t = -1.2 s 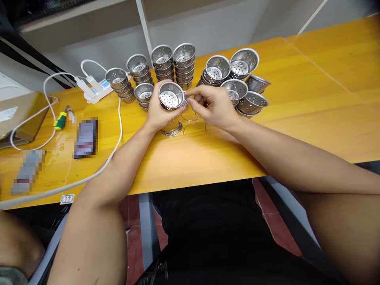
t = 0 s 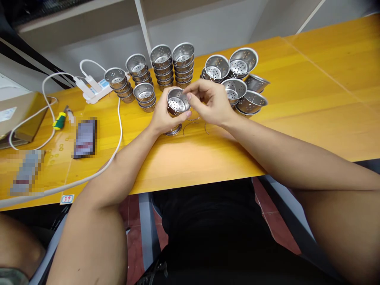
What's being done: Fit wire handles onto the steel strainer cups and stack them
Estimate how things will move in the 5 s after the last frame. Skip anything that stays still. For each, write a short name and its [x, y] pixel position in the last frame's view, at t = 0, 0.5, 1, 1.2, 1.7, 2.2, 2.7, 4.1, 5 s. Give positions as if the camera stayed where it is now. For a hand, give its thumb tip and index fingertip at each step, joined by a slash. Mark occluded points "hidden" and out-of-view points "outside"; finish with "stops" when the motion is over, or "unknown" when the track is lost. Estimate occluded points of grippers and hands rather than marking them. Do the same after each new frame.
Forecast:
perforated steel strainer cup: [178, 102] [179, 101] [178, 100] [177, 99] [179, 99] [196, 78] [246, 56] stops
perforated steel strainer cup: [180, 100] [180, 100] [180, 100] [180, 100] [180, 100] [180, 100] [180, 100] [172, 93] [171, 95]
left hand: [188, 118]/[181, 91] [188, 116]/[182, 90] [187, 114]/[180, 89] [186, 113]/[178, 87] [185, 114]/[179, 87] [188, 116]/[178, 82] [183, 112]/[178, 87] [178, 103]/[165, 83] [181, 106]/[166, 83]
right hand: [183, 96]/[182, 93] [180, 106]/[187, 100] [181, 103]/[183, 95] [184, 104]/[183, 98] [181, 115]/[175, 106] [191, 99]/[197, 53] [238, 78]/[252, 41] [180, 135]/[172, 127] [180, 125]/[181, 128]

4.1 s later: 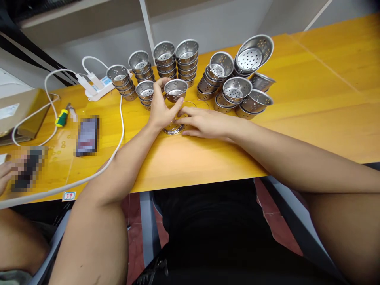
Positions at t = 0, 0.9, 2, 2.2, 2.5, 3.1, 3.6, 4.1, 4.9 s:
perforated steel strainer cup: [176, 90] [174, 93] [181, 99] [180, 100] [180, 101] [181, 101] [181, 100] [178, 98] [184, 100]
curved wire handle: hidden [180, 122] [190, 90] [189, 90] [186, 91] [187, 98] [188, 97] [187, 96] hidden
left hand: [182, 101]/[168, 81] [184, 104]/[169, 81] [191, 120]/[180, 87] [191, 118]/[179, 87] [192, 116]/[180, 89] [192, 117]/[184, 91] [191, 115]/[183, 90] [187, 111]/[178, 85] [191, 117]/[183, 85]
right hand: [183, 134]/[174, 126] [183, 124]/[184, 127] [186, 98]/[187, 93] [186, 99]/[186, 93] [184, 98]/[184, 92] [187, 108]/[189, 101] [187, 105]/[187, 96] [185, 112]/[183, 102] [183, 120]/[181, 97]

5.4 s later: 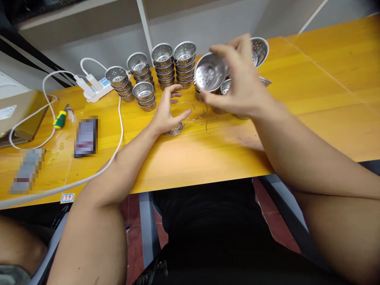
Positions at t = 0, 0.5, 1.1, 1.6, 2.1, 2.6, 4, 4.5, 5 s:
perforated steel strainer cup: [210, 73] [239, 82] stops
left hand: [188, 116]/[180, 87] [185, 113]/[184, 96] [180, 101]/[173, 83] [154, 90]/[133, 75] [158, 90]/[139, 77] [156, 95]/[143, 84] [156, 91]/[143, 83] [160, 91]/[143, 82] [157, 88]/[139, 81]
right hand: [199, 97]/[206, 51] [225, 101]/[240, 82] [235, 63]/[237, 41] [192, 123]/[188, 118] [184, 126]/[176, 123] [176, 130]/[175, 132] [177, 120]/[176, 121] [177, 120]/[175, 121] [179, 114]/[177, 114]

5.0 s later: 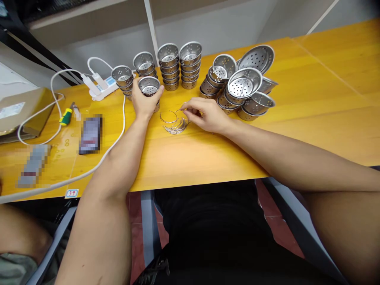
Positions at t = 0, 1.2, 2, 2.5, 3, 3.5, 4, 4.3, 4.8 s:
perforated steel strainer cup: [148, 86] [175, 94] [185, 102] [182, 101] [183, 101] [180, 98] [180, 98] [182, 98] [184, 99]
curved wire handle: [181, 113] [192, 87] [191, 94] [190, 98] [189, 98] [189, 95] [189, 96] hidden hidden
left hand: [162, 88]/[144, 80] [191, 103]/[173, 81] [197, 120]/[186, 91] [196, 115]/[187, 93] [192, 116]/[187, 93] [189, 110]/[181, 85] [187, 111]/[180, 84] [189, 114]/[183, 84] [191, 115]/[184, 85]
right hand: [184, 113]/[181, 113] [198, 92]/[193, 90] [188, 95]/[190, 94] [192, 105]/[193, 101] [189, 108]/[193, 102] [188, 107]/[187, 94] [185, 112]/[183, 96] [183, 116]/[179, 102] [183, 120]/[179, 100]

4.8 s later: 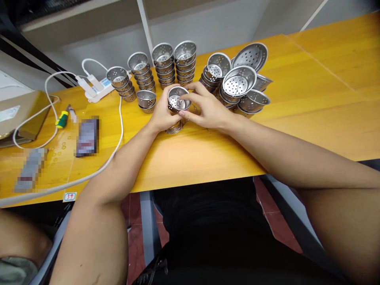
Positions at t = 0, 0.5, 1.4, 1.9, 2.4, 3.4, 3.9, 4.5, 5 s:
perforated steel strainer cup: [179, 99] [204, 65] [221, 58] stops
perforated steel strainer cup: [146, 98] [146, 98] [146, 98] [150, 96] [154, 94] [167, 93] [166, 94] [170, 96] [176, 100]
curved wire handle: hidden hidden hidden hidden hidden hidden [175, 122] [183, 98] [184, 94]
left hand: [187, 115]/[179, 85] [188, 118]/[179, 83] [186, 115]/[182, 91] [173, 95]/[156, 71] [166, 94]/[145, 81] [180, 105]/[161, 79] [182, 105]/[164, 80] [183, 108]/[169, 84] [191, 116]/[178, 88]
right hand: [178, 120]/[175, 100] [195, 91]/[200, 41] [218, 94]/[211, 41] [215, 60]/[209, 31] [182, 131]/[173, 120] [178, 126]/[179, 127] [178, 124]/[178, 126] [184, 102]/[182, 101] [181, 96]/[184, 96]

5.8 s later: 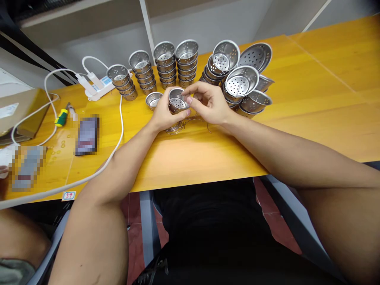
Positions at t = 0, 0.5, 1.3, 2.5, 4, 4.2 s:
perforated steel strainer cup: [256, 58] [256, 58] [256, 58] [256, 58] [275, 46] [277, 45]
perforated steel strainer cup: [242, 82] [242, 82] [242, 82] [242, 82] [261, 73] [263, 72]
perforated steel strainer cup: [226, 57] [226, 57] [226, 57] [226, 57] [242, 48] [244, 47]
leaning stack of steel strainer cups: [211, 74] [211, 74] [211, 74] [211, 74] [224, 70] [226, 70]
stack of steel strainer cups: [232, 101] [232, 101] [232, 101] [232, 101] [243, 87] [245, 86]
short stack of steel strainer cups: [254, 105] [254, 105] [254, 105] [254, 105] [269, 100] [270, 99]
perforated steel strainer cup: [265, 84] [265, 84] [265, 84] [265, 84] [276, 83] [277, 82]
left hand: [189, 116]/[182, 92] [187, 113]/[184, 90] [186, 109]/[178, 82] [186, 109]/[175, 85] [185, 112]/[178, 88] [186, 112]/[179, 88]
right hand: [184, 100]/[181, 96] [186, 104]/[191, 98] [186, 108]/[184, 93] [187, 105]/[181, 88] [204, 86]/[198, 81] [203, 89]/[199, 81]

